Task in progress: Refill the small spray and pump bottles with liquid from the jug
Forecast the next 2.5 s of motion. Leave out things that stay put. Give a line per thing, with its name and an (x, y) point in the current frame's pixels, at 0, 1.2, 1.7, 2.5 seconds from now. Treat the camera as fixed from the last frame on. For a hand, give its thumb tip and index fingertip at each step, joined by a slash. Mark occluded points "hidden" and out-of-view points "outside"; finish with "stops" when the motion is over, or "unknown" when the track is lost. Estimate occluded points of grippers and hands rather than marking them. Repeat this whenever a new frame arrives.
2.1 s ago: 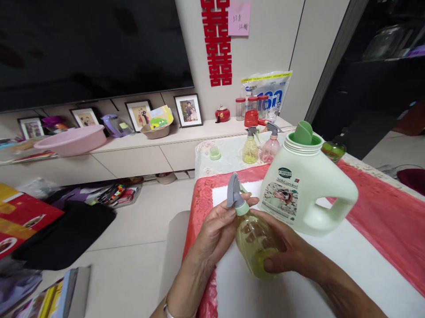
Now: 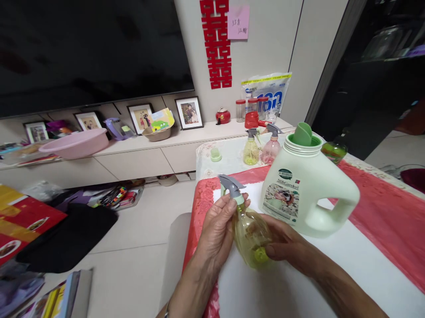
translucent yellow spray bottle body: (253, 238) (255, 277) (256, 276) (254, 229)
gray and green trigger spray head: (234, 189) (227, 172) (230, 174) (232, 178)
left hand: (239, 198)/(240, 192) (235, 174)/(233, 179) (236, 179)/(232, 178) (229, 194)/(237, 187)
right hand: (266, 251)/(242, 214) (294, 317)/(242, 246) outside/(243, 246) (273, 248)/(250, 205)

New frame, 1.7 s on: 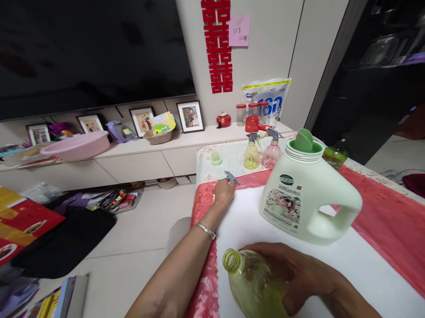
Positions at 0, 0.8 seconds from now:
translucent yellow spray bottle body: (258, 286) (256, 236)
left hand: (237, 183)/(232, 182) (230, 199)/(238, 192)
right hand: outside/(244, 253) (275, 256)/(251, 211)

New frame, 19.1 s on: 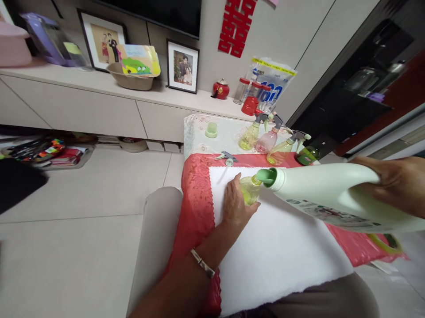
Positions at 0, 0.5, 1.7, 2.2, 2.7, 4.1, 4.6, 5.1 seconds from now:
translucent yellow spray bottle body: (249, 189) (245, 191) (243, 192) (243, 192) (243, 192) (245, 193) (263, 222) (266, 223)
gray and green trigger spray head: (227, 158) (227, 158) (227, 158) (228, 159) (227, 146) hidden hidden (365, 221)
large pale green detergent jug: hidden (352, 164) (356, 180) stops
left hand: (256, 204)/(240, 174) (248, 207)/(238, 174) (228, 190)/(232, 172) (223, 175)/(222, 173) (218, 161)/(218, 168) (259, 186)/(257, 177) (289, 219)/(287, 207) (294, 227)/(293, 212)

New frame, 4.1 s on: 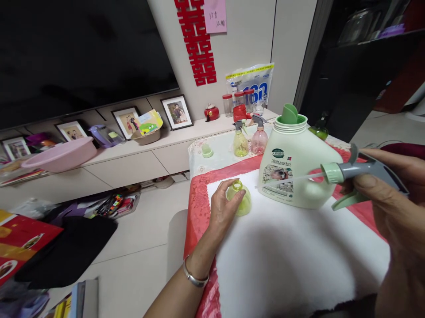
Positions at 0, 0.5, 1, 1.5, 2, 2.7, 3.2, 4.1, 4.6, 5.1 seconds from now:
translucent yellow spray bottle body: (240, 201) (257, 226) (263, 227) (263, 227) (261, 226) (259, 228) (258, 227) (258, 233) stops
gray and green trigger spray head: hidden hidden (351, 202) (292, 205) (281, 206) (275, 210) (263, 207) (262, 211) (258, 211) (255, 209)
left hand: (242, 190)/(239, 182) (267, 218)/(265, 206) (278, 226)/(275, 210) (280, 224)/(277, 209) (277, 223)/(273, 212) (275, 225)/(269, 210) (260, 217)/(258, 206) (255, 216)/(249, 210) (258, 219)/(249, 209) (252, 213)/(248, 209)

